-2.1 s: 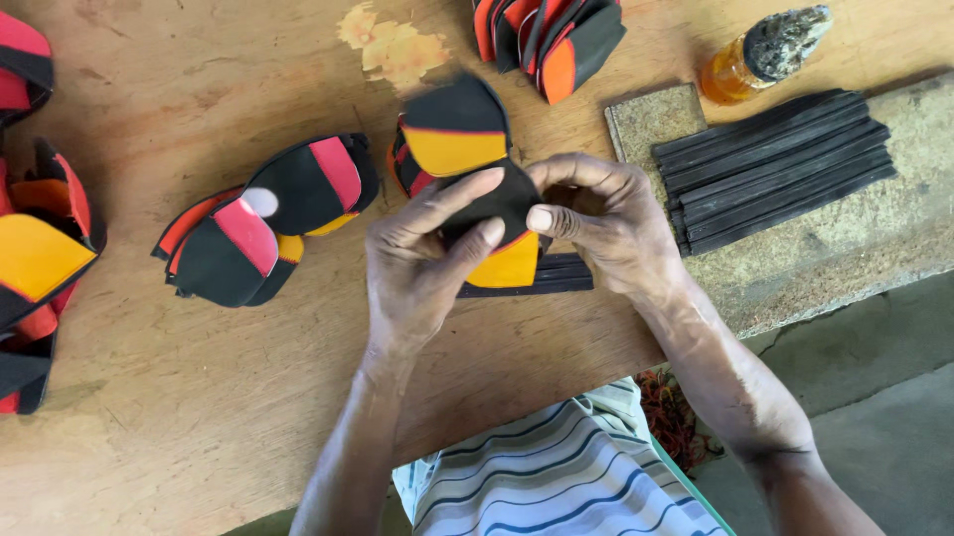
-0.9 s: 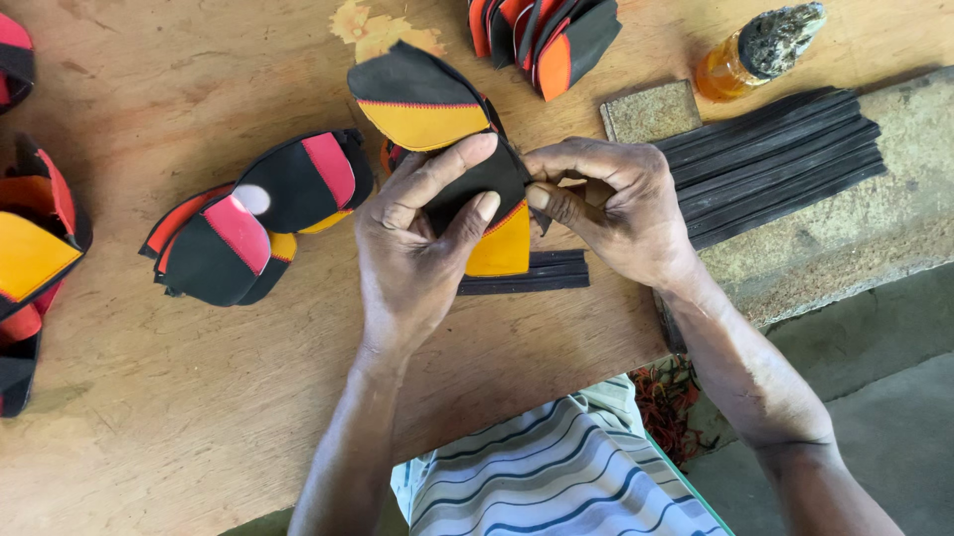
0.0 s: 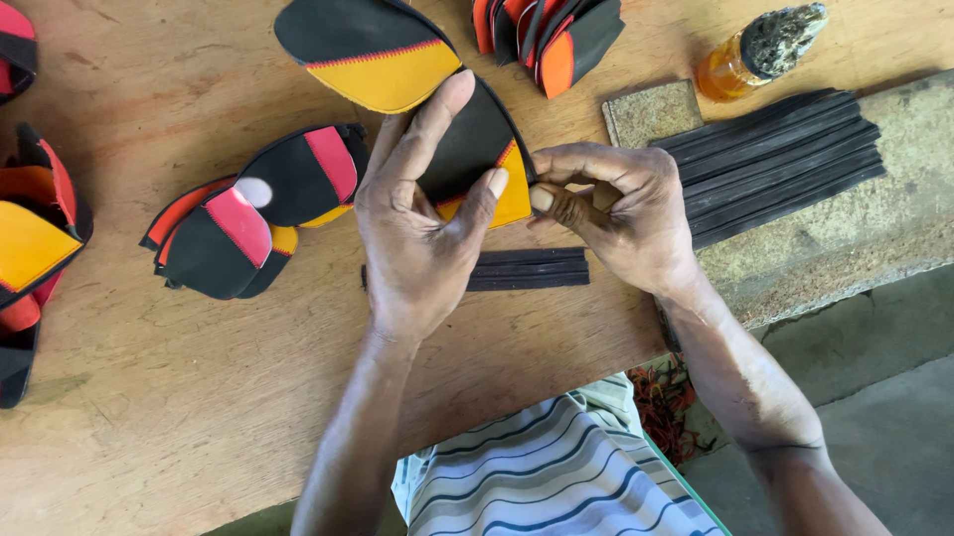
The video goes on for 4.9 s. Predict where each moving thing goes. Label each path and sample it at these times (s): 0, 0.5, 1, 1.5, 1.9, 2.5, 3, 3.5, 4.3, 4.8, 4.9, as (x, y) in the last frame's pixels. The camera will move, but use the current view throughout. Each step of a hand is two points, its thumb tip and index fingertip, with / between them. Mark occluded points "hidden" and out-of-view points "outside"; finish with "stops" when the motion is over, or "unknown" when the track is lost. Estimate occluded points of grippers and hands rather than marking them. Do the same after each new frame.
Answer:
black and yellow joined leather panels: (432, 104) (416, 90) (422, 89) (370, 115) (395, 132) (460, 168) (491, 264) (500, 277) (516, 266) (523, 260) (523, 260)
left hand: (501, 176)/(459, 94) (498, 160)/(437, 71) (503, 170)/(436, 74) (468, 159)/(461, 105) (474, 177)/(484, 148) (503, 239)/(526, 213) (496, 248)/(498, 211) (503, 269)/(501, 249) (500, 243)/(500, 236) (499, 247)/(507, 224) (495, 247)/(505, 221)
right hand: (538, 194)/(530, 165) (537, 199)/(533, 174) (551, 186)/(536, 182) (521, 165)/(526, 167) (506, 166)/(505, 131) (510, 159)/(517, 149) (514, 237)/(509, 211) (523, 257)/(514, 239) (517, 249)/(522, 224) (521, 237)/(529, 221) (522, 235)/(528, 217)

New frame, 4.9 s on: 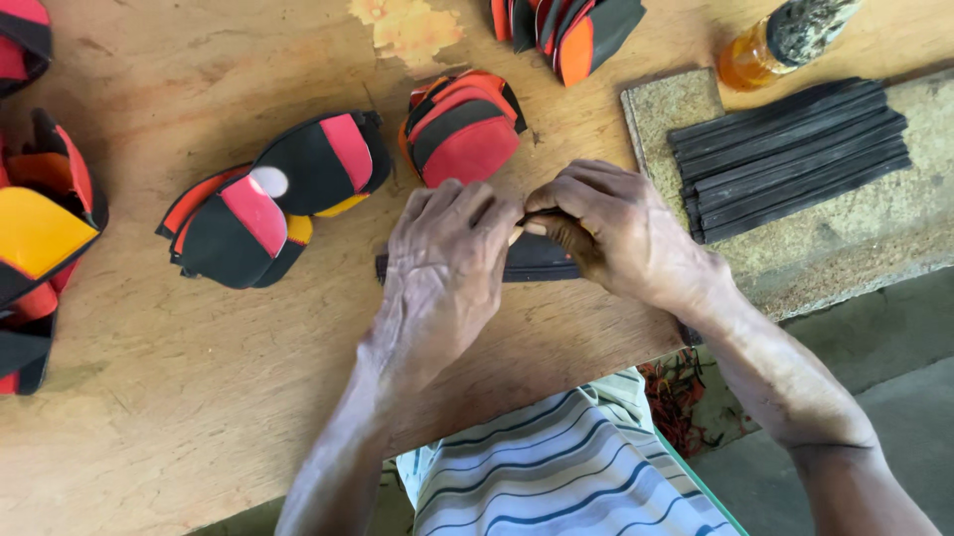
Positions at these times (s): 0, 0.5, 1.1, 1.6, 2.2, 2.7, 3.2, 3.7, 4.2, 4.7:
black and yellow joined leather panels: (532, 253) (508, 252) (320, 229) (319, 218) (288, 232) stops
bunch of black zipper strips: (510, 274) (510, 274) (510, 274) (510, 274) (448, 247) (488, 248) (502, 255) (502, 267) (501, 277) (510, 244)
left hand: (504, 240)/(514, 214) (471, 249)/(470, 234) (257, 239)/(247, 215) (336, 270)/(266, 163) (373, 259)/(351, 227) (405, 241)/(405, 208) (420, 217)/(362, 160) (420, 207)/(368, 171) (435, 219)/(406, 202) (425, 281)/(431, 253)
right hand: (530, 229)/(537, 210) (525, 226)/(533, 213) (369, 192)/(412, 182) (347, 213)/(288, 143) (412, 264)/(409, 237) (426, 227)/(421, 213) (438, 217)/(441, 196) (444, 213)/(440, 215) (456, 216)/(453, 213) (763, 93)/(749, 96)

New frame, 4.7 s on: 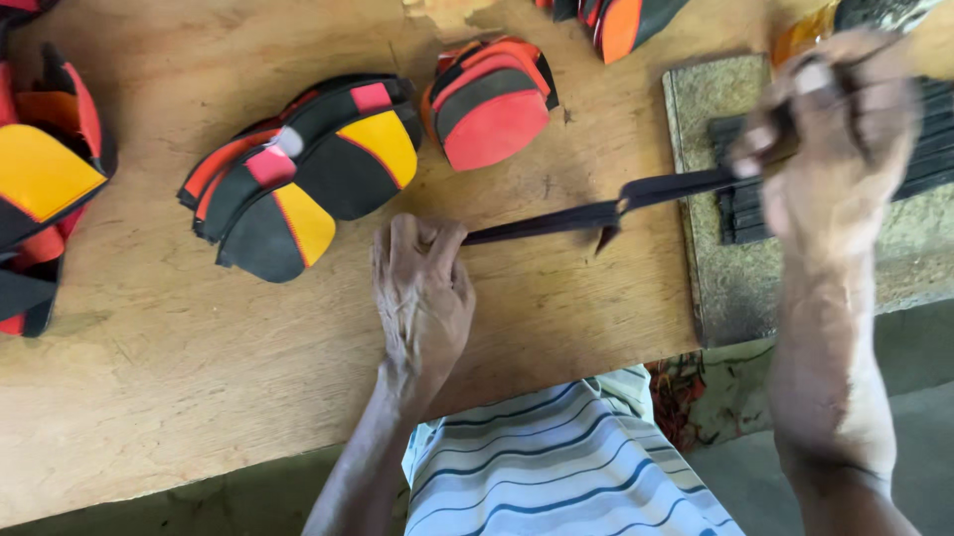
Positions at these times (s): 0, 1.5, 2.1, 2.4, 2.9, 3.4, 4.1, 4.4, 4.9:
bunch of black zipper strips: (537, 226) (487, 301) (493, 303) (503, 284) (516, 252) (511, 241) (524, 232) (506, 231) (533, 256)
single black zipper strip: hidden hidden hidden hidden hidden hidden (678, 111) (594, 166) (581, 200)
left hand: (449, 260)/(458, 231) (415, 279)/(408, 261) (456, 271)/(440, 196) (453, 267)/(461, 244) (489, 260)/(493, 231) (488, 240)/(482, 235) (523, 286)/(500, 229) (504, 265)/(485, 187) (592, 286)/(568, 277)
right hand: (834, 77)/(819, 80) (576, 174)/(580, 149) (556, 191)/(571, 160) (559, 331)/(554, 250) (529, 297)/(514, 221) (576, 254)/(594, 215) (708, 120)/(696, 123) (608, 179)/(576, 155) (589, 183)/(571, 177)

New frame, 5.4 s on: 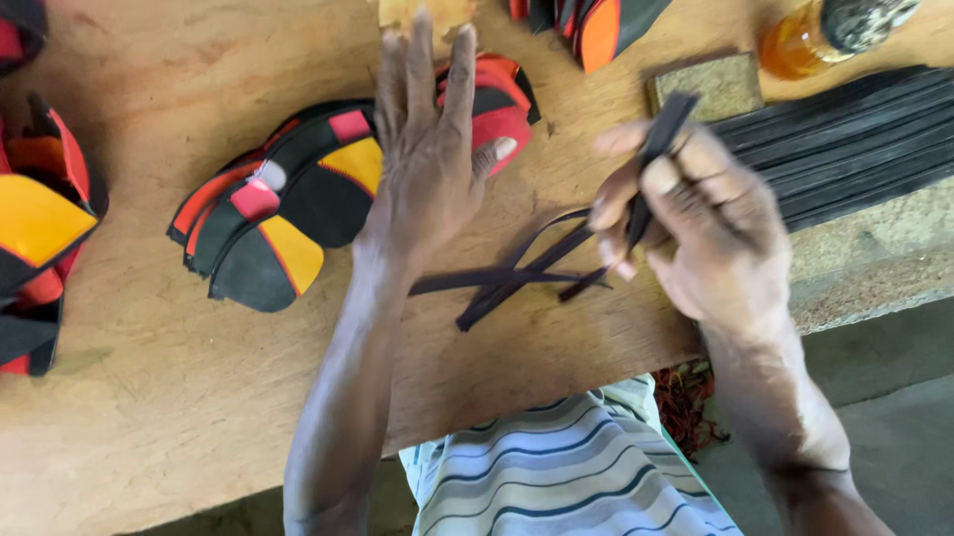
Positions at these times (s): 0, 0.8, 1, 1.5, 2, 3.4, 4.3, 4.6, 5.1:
single black zipper strip: (641, 201) (606, 224) (645, 251) (623, 227) (556, 195) (521, 149) (535, 180) (534, 179) (536, 172)
red leather panel with dark band: (498, 127) (514, 179) (492, 179) (469, 196) (500, 277) (445, 232) (497, 221) stops
left hand: (511, 136)/(463, 18) (505, 185)/(508, 164) (503, 167)/(480, 149) (482, 196)/(496, 151) (500, 246)/(473, 244) (460, 180)/(446, 154) (499, 165)/(503, 143) stops
right hand: (664, 172)/(617, 156) (601, 217)/(596, 209) (671, 235)/(644, 244) (614, 201)/(604, 201) (543, 166)/(527, 155) (522, 148)/(520, 146) (535, 171)/(533, 170) (540, 172)/(526, 155) (534, 180)/(529, 160)

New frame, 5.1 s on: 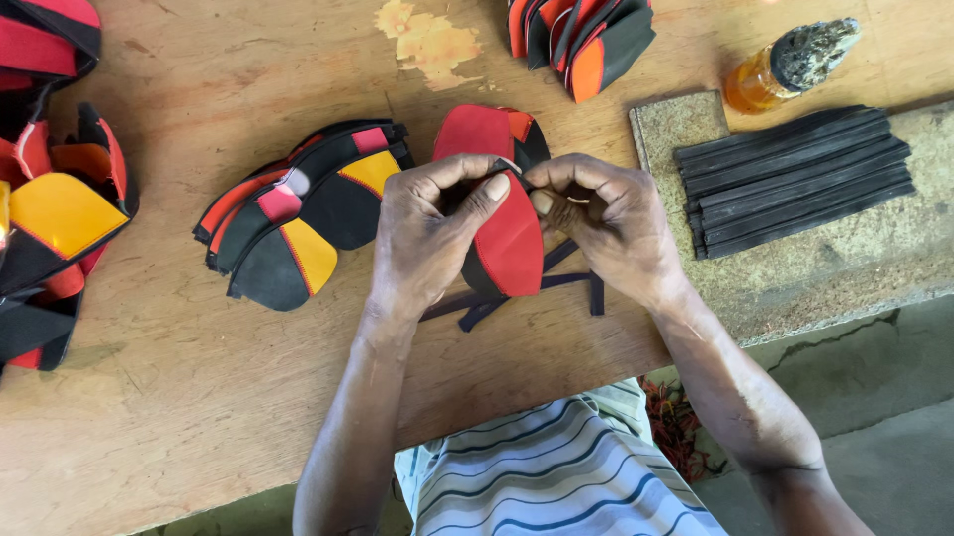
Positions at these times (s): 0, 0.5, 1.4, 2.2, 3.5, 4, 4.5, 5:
single black zipper strip: (537, 197) (541, 201) (536, 202) (549, 185) (540, 157) stops
red leather panel with dark band: (504, 238) (504, 237) (503, 223) (516, 211) (484, 152) (482, 147) (487, 154) (514, 138)
left hand: (506, 183)/(508, 169) (505, 178)/(508, 169) (500, 159)/(489, 156) (522, 182)/(517, 153) (524, 172)/(478, 89) (530, 169)/(470, 80) (545, 185)/(481, 85) (528, 150)/(500, 90)
right hand: (535, 204)/(530, 187) (536, 201)/(533, 189) (533, 206)/(529, 186) (552, 189)/(546, 168) (554, 191)/(548, 167) (563, 197)/(554, 179) (575, 194)/(567, 189) (555, 192)/(547, 166)

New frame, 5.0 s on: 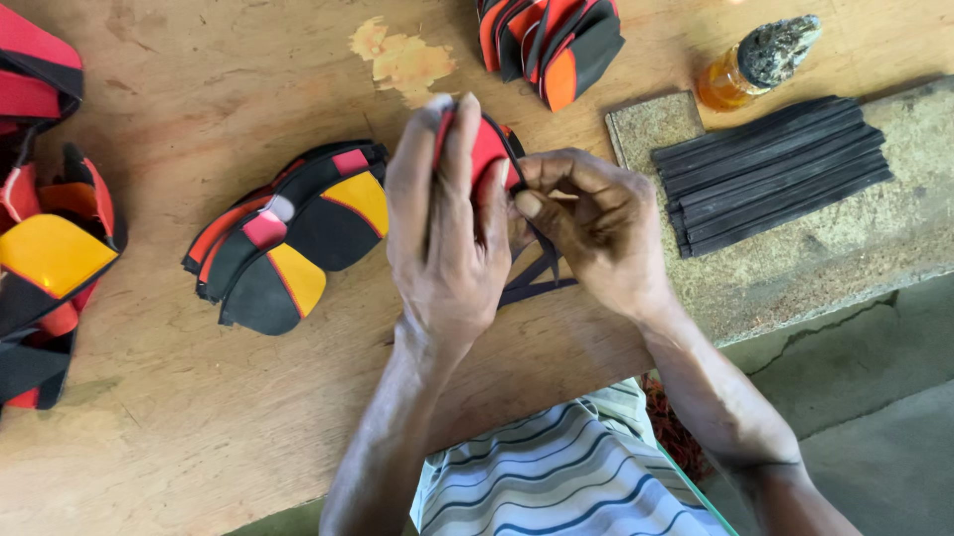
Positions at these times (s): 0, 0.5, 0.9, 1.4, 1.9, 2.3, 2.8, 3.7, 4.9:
single black zipper strip: (516, 164) (503, 175) (487, 170) (470, 190) (476, 210) (494, 259) (490, 279) (568, 245) hidden
red leather panel with dark band: (484, 152) (465, 191) (460, 201) (479, 243) (470, 249) (449, 276) (457, 286) (449, 231) (472, 255)
red leather panel with dark corner: (435, 155) (435, 155) (435, 155) (435, 155) (435, 155) (435, 155) (435, 155) (524, 176) (499, 213)
left hand: (498, 163)/(462, 108) (443, 189)/(416, 157) (439, 199)/(405, 162) (473, 221)/(395, 159) (449, 202)/(442, 187) (435, 270)/(432, 245) (441, 276)/(455, 259) (503, 221)/(449, 148) (475, 172)/(472, 164)
right hand: (529, 201)/(521, 176) (509, 214)/(504, 163) (487, 206)/(494, 184) (474, 199)/(484, 186) (488, 228)/(502, 222) (491, 280)/(507, 274) (484, 189)/(416, 131) (525, 197)/(549, 154) (496, 235)/(494, 196)

